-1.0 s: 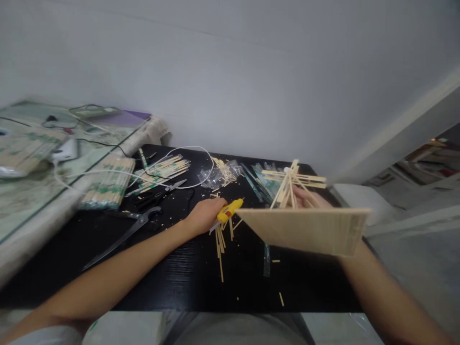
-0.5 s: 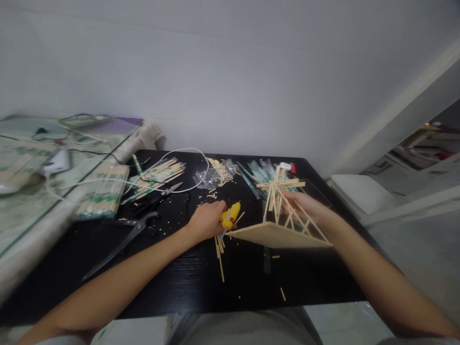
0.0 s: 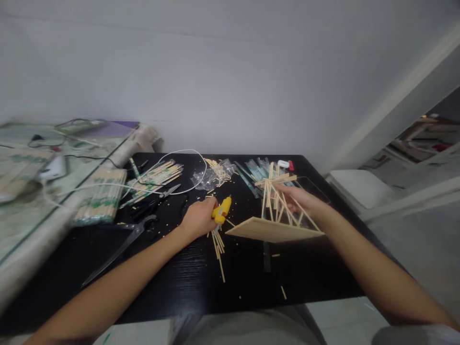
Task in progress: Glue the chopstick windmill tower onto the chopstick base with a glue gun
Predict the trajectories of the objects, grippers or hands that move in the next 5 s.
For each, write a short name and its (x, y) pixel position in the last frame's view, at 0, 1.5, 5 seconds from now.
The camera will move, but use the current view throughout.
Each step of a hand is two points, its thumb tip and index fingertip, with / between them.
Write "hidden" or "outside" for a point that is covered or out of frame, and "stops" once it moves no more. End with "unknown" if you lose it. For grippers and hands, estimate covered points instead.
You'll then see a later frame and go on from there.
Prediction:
yellow glue gun: (222, 210) (218, 206) (211, 205)
left hand: (215, 215)/(215, 210) (212, 211)/(211, 206) (215, 209)/(206, 211)

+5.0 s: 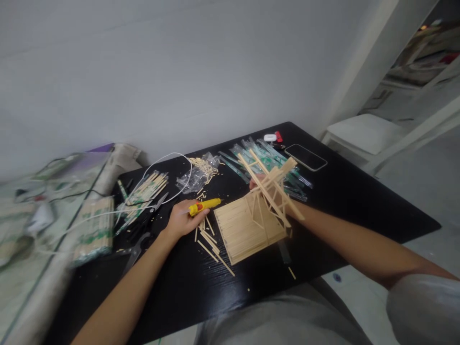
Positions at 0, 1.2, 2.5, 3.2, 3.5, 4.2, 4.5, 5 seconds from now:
yellow glue gun: (203, 206) (207, 207) (213, 212) (215, 213) (214, 214) (217, 217) stops
chopstick windmill model with base: hidden (260, 204) hidden (252, 207) (252, 210) (251, 200) stops
left hand: (207, 209)/(200, 214) (211, 209)/(202, 215) (220, 216)/(208, 220) (221, 218)/(209, 221) (220, 219)/(209, 220) (226, 224)/(211, 223) stops

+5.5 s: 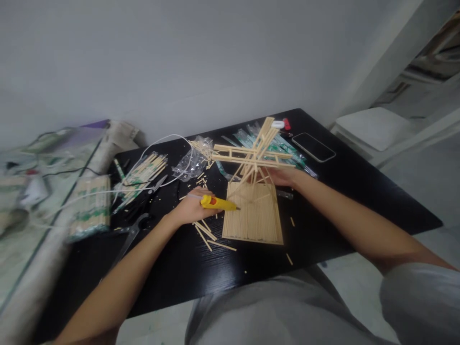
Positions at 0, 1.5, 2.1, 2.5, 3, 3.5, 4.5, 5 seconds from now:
yellow glue gun: (217, 203) (215, 200) (215, 204) (213, 206) (215, 214) stops
left hand: (222, 210)/(209, 211) (220, 207)/(212, 206) (218, 208)/(209, 210) (216, 210)/(208, 211) (216, 217)/(208, 218) (214, 217)/(207, 218) stops

